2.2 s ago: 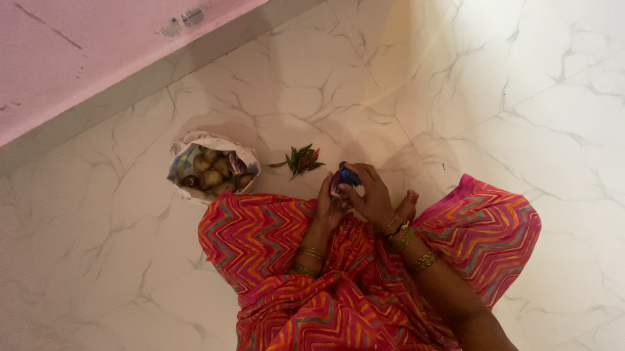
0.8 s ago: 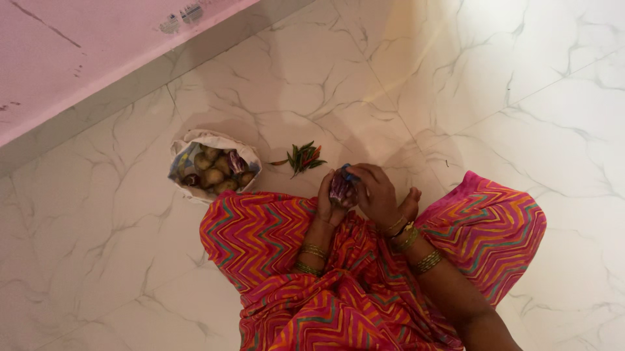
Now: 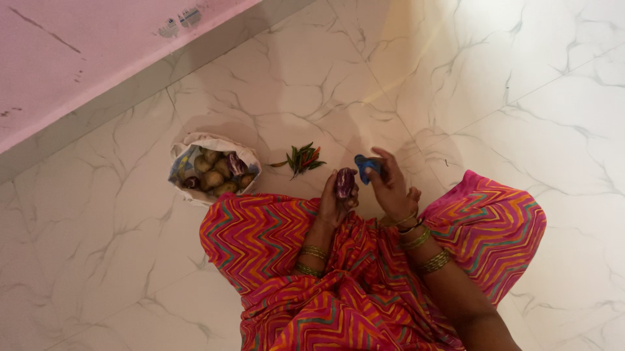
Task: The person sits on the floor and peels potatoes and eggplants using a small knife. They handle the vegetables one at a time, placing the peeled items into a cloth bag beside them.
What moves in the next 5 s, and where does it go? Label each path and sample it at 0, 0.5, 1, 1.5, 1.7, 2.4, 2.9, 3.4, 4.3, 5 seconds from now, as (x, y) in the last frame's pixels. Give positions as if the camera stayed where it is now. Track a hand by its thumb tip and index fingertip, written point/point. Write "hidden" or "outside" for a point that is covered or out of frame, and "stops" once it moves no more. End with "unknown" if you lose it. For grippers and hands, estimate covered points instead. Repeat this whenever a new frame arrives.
small blue cloth: (366, 168) (363, 167) (354, 178) (367, 168) (364, 171) (351, 172) (342, 173) (358, 168) (342, 180) (343, 179)
left hand: (334, 171)/(355, 174) (334, 169)/(350, 179) (328, 169)/(347, 173) (330, 173)/(349, 165) (338, 169)/(353, 175) (335, 172)/(348, 178) (325, 169)/(342, 171) (331, 168)/(346, 164) stops
right hand: (367, 170)/(371, 150) (370, 173)/(369, 160) (358, 185)/(350, 166) (367, 172)/(364, 159) (362, 173)/(359, 162) (360, 181)/(351, 163) (350, 184)/(346, 173) (362, 174)/(360, 158) (355, 188)/(348, 181) (355, 189)/(348, 186)

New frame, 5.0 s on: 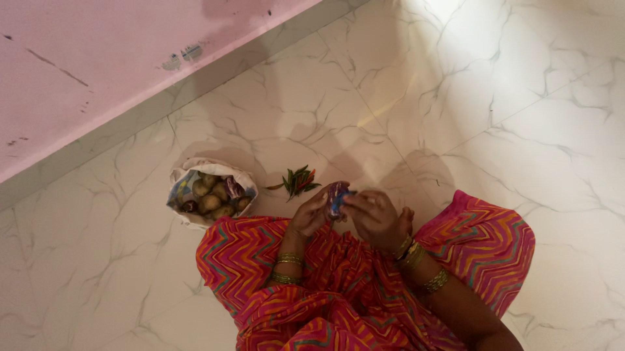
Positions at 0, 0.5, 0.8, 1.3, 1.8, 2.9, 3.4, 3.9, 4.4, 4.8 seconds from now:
small blue cloth: (339, 200) (339, 200) (348, 192) (349, 191) (349, 192) (342, 194) (339, 200) (343, 194) (348, 193) (342, 194)
left hand: (324, 195)/(346, 184) (326, 189)/(345, 180) (327, 192)/(345, 183) (326, 192)/(345, 184) (330, 196)/(344, 184) (330, 187)/(348, 184) (332, 187)/(354, 187) (335, 193)/(348, 186) (343, 196)/(350, 185) (316, 182)/(350, 181)
right hand: (351, 210)/(344, 206) (350, 210)/(342, 203) (355, 201)/(347, 190) (355, 200)/(349, 190) (355, 203)/(348, 192) (353, 203)/(344, 196) (352, 213)/(341, 204) (354, 205)/(342, 198) (359, 200)/(349, 188) (357, 203)/(343, 196)

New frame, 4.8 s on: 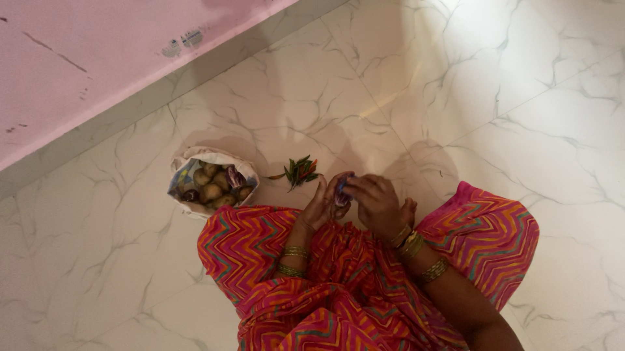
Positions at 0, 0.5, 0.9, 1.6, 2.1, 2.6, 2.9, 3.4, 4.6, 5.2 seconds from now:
small blue cloth: (345, 186) (348, 183) (365, 184) (368, 180) (361, 175) (362, 176) (364, 173) (339, 189) (362, 178) (355, 178)
left hand: (319, 174)/(353, 173) (343, 184)/(351, 173) (357, 199)/(353, 175) (344, 187)/(349, 177) (336, 180)/(348, 174) stops
right hand: (360, 196)/(346, 188) (361, 191)/(353, 180) (366, 189)/(359, 172) (371, 183)/(364, 166) (365, 184)/(361, 163) (362, 182)/(361, 170) (365, 180)/(365, 165) (352, 196)/(341, 182) (361, 181)/(358, 169) (363, 182)/(354, 168)

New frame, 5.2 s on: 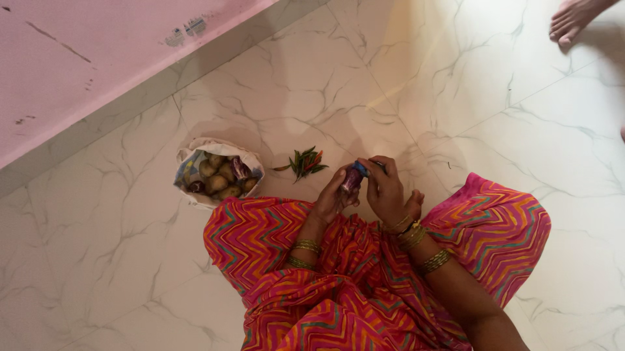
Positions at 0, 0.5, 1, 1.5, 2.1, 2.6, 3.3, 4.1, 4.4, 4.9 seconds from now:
small blue cloth: (361, 169) (350, 175) (343, 186) (357, 173) (345, 182) (342, 190) (338, 181) (354, 166) (347, 177) (348, 178)
left hand: (341, 170)/(357, 166) (338, 168)/(356, 171) (334, 170)/(348, 172) (336, 171)/(354, 170) (336, 171)/(355, 172) (334, 172)/(353, 171) (331, 169)/(347, 174) (335, 169)/(356, 169) stops
right hand: (370, 172)/(361, 158) (354, 187)/(349, 176) (347, 198)/(342, 190) (355, 181)/(358, 161) (354, 195)/(343, 182) (354, 201)/(343, 186) (351, 197)/(340, 183) (363, 176)/(355, 162) (356, 192)/(346, 178) (358, 188)/(351, 170)

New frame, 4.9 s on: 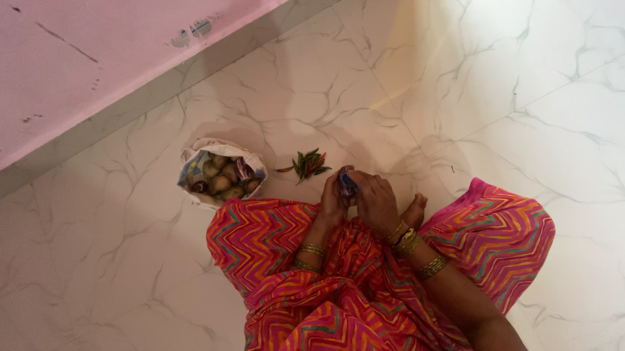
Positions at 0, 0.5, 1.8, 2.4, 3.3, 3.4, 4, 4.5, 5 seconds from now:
purple striped eggplant: (346, 182) (347, 175) (348, 183) (344, 179) (348, 186) (345, 181) (355, 184) (362, 175) (358, 176)
small blue cloth: (349, 180) (344, 185) (355, 176) (347, 182) (354, 175) (348, 186) (362, 175) (375, 173) (371, 174)
left hand: (333, 171)/(353, 168) (331, 166)/(346, 183) (338, 169)/(358, 167) (332, 170)/(352, 168) (340, 170)/(354, 175) (336, 167)/(349, 174) (348, 174)/(350, 171) (344, 201)/(340, 192) (342, 225)/(335, 212)
right hand: (358, 190)/(351, 172) (358, 197)/(347, 187) (362, 189)/(352, 177) (359, 195)/(347, 183) (364, 188)/(355, 175) (360, 194)/(350, 182) (359, 183)/(360, 168) (359, 189)/(371, 162) (353, 189)/(365, 164)

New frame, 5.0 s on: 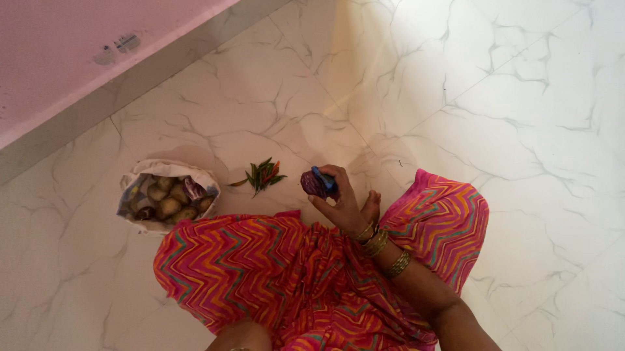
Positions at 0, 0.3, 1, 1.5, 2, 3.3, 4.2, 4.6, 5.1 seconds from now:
purple striped eggplant: (313, 183) (313, 183) (317, 179) (299, 185) (304, 186) (299, 193) (304, 198) (301, 192) (298, 191)
small blue cloth: (325, 179) (322, 179) (330, 175) (297, 201) (310, 186) (297, 205) (306, 185) (298, 203) (296, 198)
left hand: (304, 235)/(295, 222) (299, 236)/(286, 218) (291, 202)/(277, 176) (288, 189)/(303, 186) (294, 189)/(304, 180) (287, 188)/(302, 193) (292, 187)/(307, 195) (289, 189)/(305, 181) (285, 189)/(304, 181)
right hand: (310, 197)/(318, 170) (309, 197)/(317, 172) (315, 192)/(322, 169) (311, 206)/(299, 193) (318, 188)/(306, 180) (302, 213)/(293, 201) (315, 194)/(306, 180) (306, 214)/(293, 202) (307, 206)/(302, 197)

